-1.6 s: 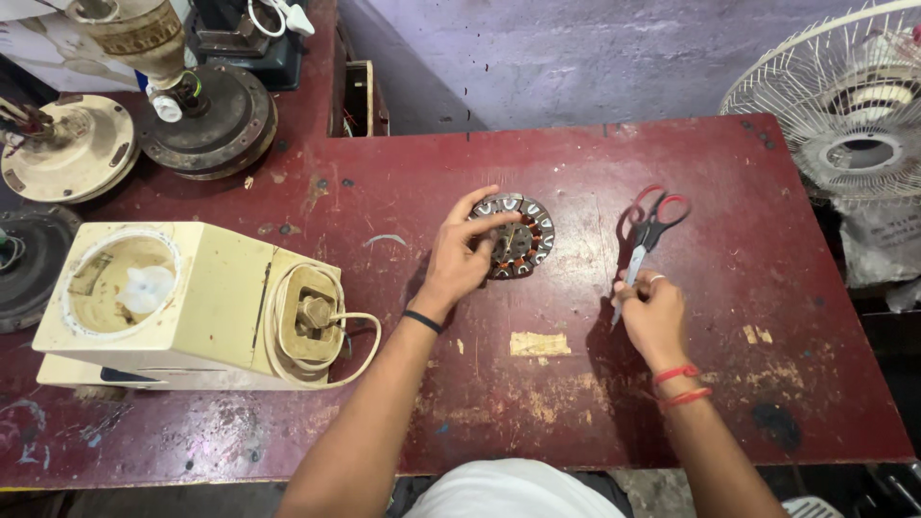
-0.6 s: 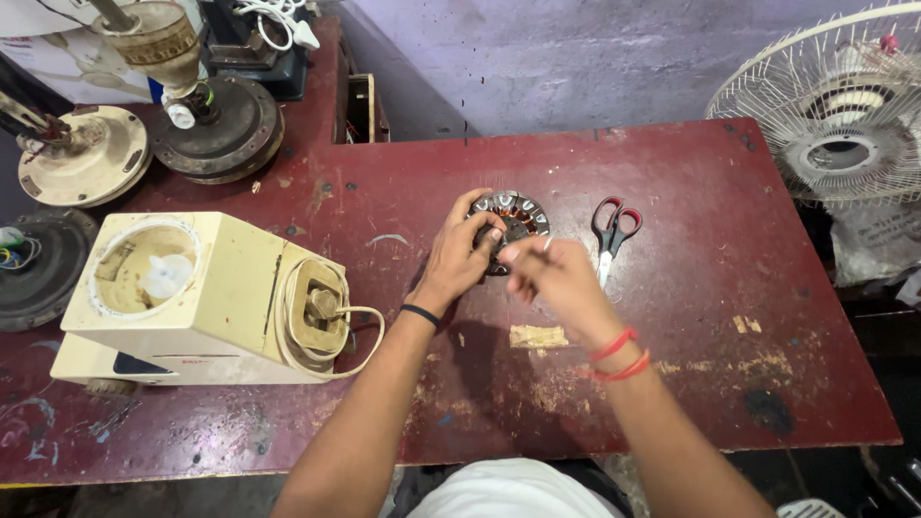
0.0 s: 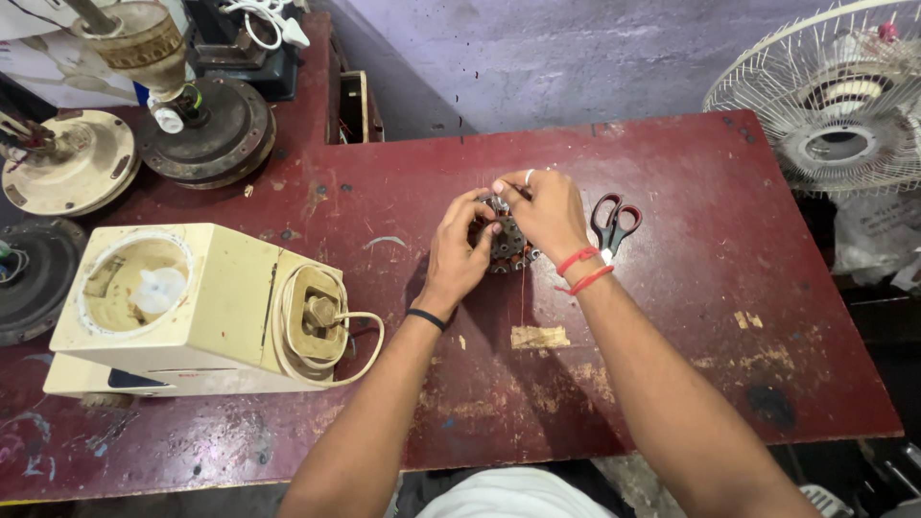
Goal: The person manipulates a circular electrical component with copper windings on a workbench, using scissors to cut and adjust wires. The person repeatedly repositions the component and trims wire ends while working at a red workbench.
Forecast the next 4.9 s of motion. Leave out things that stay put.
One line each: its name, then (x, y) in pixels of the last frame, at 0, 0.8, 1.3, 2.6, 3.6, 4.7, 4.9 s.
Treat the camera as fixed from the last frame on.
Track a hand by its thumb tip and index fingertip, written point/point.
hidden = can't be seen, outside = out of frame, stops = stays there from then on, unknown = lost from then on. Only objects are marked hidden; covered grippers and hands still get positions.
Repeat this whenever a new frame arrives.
left hand: (494, 226)/(488, 214) (491, 207)/(486, 186) (496, 196)/(496, 178) (488, 208)/(490, 215) (502, 221)/(495, 192) (501, 220)/(495, 191) (508, 226)/(501, 193)
right hand: (497, 182)/(504, 179) (517, 227)/(529, 215) (527, 215)/(530, 211) (518, 227)/(522, 224) (499, 287)/(494, 286) (520, 293)/(516, 302) (514, 297)/(510, 308)

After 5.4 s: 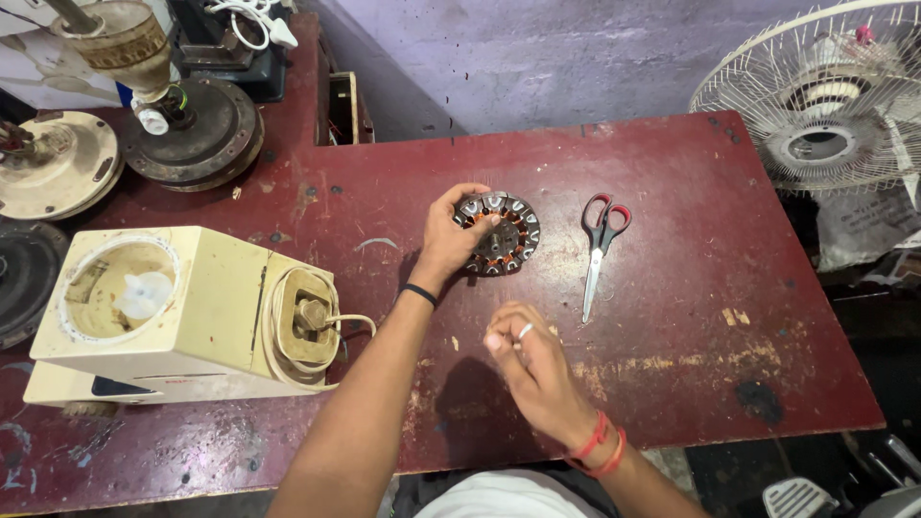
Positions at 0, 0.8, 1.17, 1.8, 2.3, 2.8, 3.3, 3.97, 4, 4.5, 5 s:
left hand: (497, 219)/(488, 195) (494, 218)/(487, 199) (495, 217)/(487, 199) (496, 220)/(496, 196) (484, 220)/(489, 209) (477, 222)/(492, 183) (490, 204)/(495, 185) (483, 210)/(485, 216) (483, 210)/(485, 216) (486, 210)/(492, 208) (496, 216)/(495, 209)
right hand: (493, 338)/(497, 342) (483, 410)/(485, 396) (508, 440)/(492, 399) (489, 323)/(481, 320) (507, 204)/(505, 208) (514, 186)/(520, 189) (511, 223)/(516, 215) (512, 233)/(505, 241) (511, 233)/(504, 241) (513, 265)/(506, 276) (508, 270)/(506, 282)

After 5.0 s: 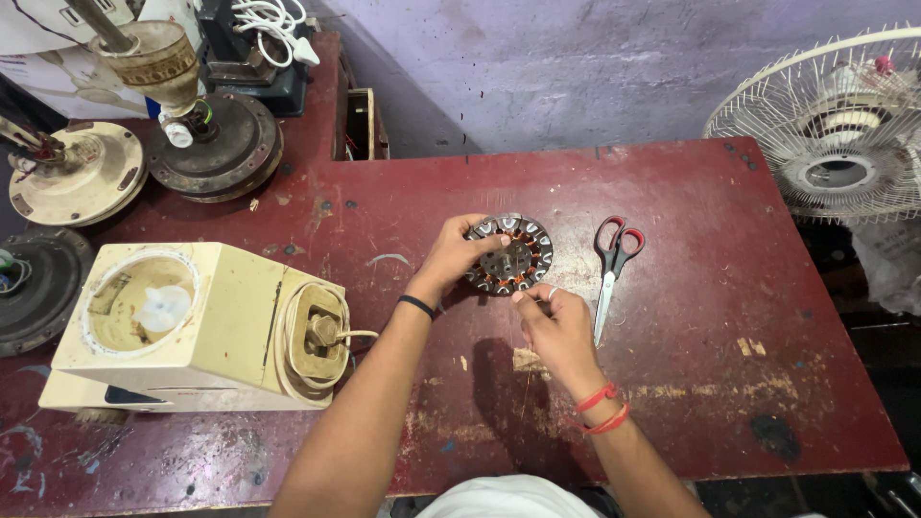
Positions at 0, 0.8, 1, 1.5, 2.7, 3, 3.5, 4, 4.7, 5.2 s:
round motor stator with copper windings: (508, 255) (510, 256) (511, 256) (508, 255) (510, 258) (505, 257) (501, 256) (488, 294) (485, 309) (495, 313)
left hand: (506, 241)/(506, 233) (507, 247)/(509, 213) (506, 248)/(507, 213) (503, 246)/(500, 215) (507, 242)/(498, 220) (490, 254)/(486, 221) (469, 257)/(482, 222) (464, 251)/(472, 252) (471, 267)/(476, 262) (493, 267)/(500, 265)
right hand: (517, 297)/(514, 309) (534, 312)/(523, 314) (534, 302)/(521, 313) (533, 312)/(529, 329) (531, 370)/(531, 377) (569, 321)/(568, 323) (546, 248)/(557, 214) (494, 332)/(505, 308) (501, 322)/(501, 300) (508, 312)/(505, 301)

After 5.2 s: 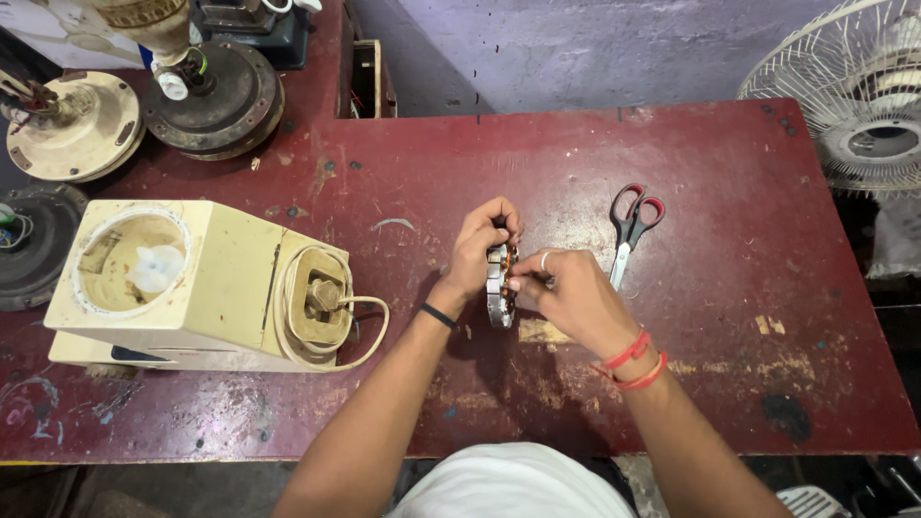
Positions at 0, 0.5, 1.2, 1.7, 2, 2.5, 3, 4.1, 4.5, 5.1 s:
round motor stator with copper windings: (502, 282) (504, 285) (489, 278) (488, 279) (490, 278) (529, 287) (546, 282) (521, 255) stops
red and black handled scissors: (625, 243) (625, 243) (625, 243) (625, 243) (625, 243) (625, 243) (625, 243) (613, 244) (640, 203) (562, 174)
left hand: (502, 235)/(510, 232) (505, 234)/(513, 234) (491, 214)/(505, 218) (492, 211)/(506, 217) (492, 209)/(504, 216) (524, 208)/(522, 223) (536, 277)/(541, 243) (503, 234)/(515, 224) (508, 239)/(515, 216) (552, 164)/(550, 138)
right hand: (515, 282)/(513, 270) (522, 281)/(522, 281) (498, 287)/(508, 270) (499, 283)/(508, 271) (505, 276)/(506, 265) (535, 260)/(537, 269) (558, 243)/(565, 260) (600, 278)/(605, 278) (600, 238)/(601, 238) (562, 231)/(550, 228)

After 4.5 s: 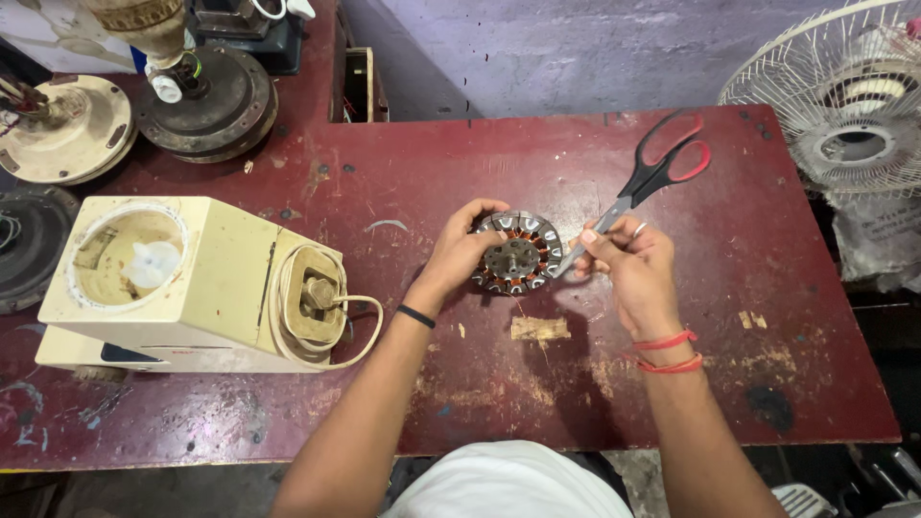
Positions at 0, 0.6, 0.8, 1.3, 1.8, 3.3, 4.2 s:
red and black handled scissors: (627, 200) (553, 172) (539, 186) (554, 205) (594, 200) (611, 200) (616, 259)
left hand: (500, 236)/(506, 213) (543, 162)/(540, 137) (544, 172)/(525, 156) (554, 190)/(563, 131) (501, 243)/(513, 189) (511, 245)/(520, 208) (503, 236)/(500, 212)
right hand: (589, 235)/(590, 234) (553, 227)/(541, 224) (546, 240)/(534, 237) (542, 253)/(550, 250) (554, 219)/(561, 225) (574, 222)/(575, 228) (607, 276)/(620, 274)

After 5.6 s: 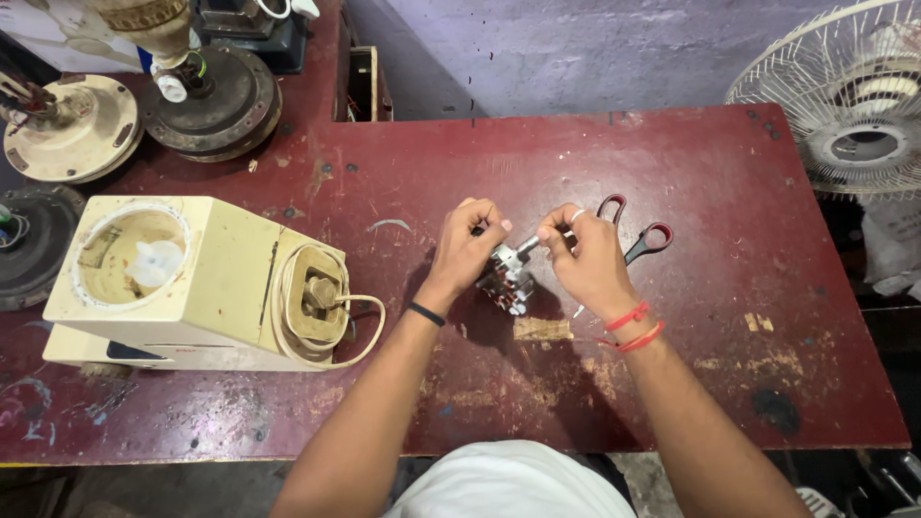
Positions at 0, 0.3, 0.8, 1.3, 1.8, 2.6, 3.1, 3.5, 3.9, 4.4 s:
round motor stator with copper windings: (504, 273) (490, 281) (462, 285) (500, 275) stops
left hand: (506, 227)/(491, 234) (500, 240)/(484, 243) (446, 243)/(458, 237) (485, 240)/(499, 239) (502, 251)/(500, 245) (507, 250)/(508, 245) (506, 252)/(507, 247) (503, 252)/(504, 246) (501, 252)/(502, 245) (500, 261)/(502, 252)
right hand: (542, 232)/(544, 232) (541, 234)/(540, 230) (493, 252)/(495, 256) (512, 248)/(516, 245) (528, 224)/(523, 228) (528, 295)/(539, 237) (550, 397)/(516, 354) (507, 285)/(523, 265) (510, 267)/(516, 265) (505, 251)/(509, 243)

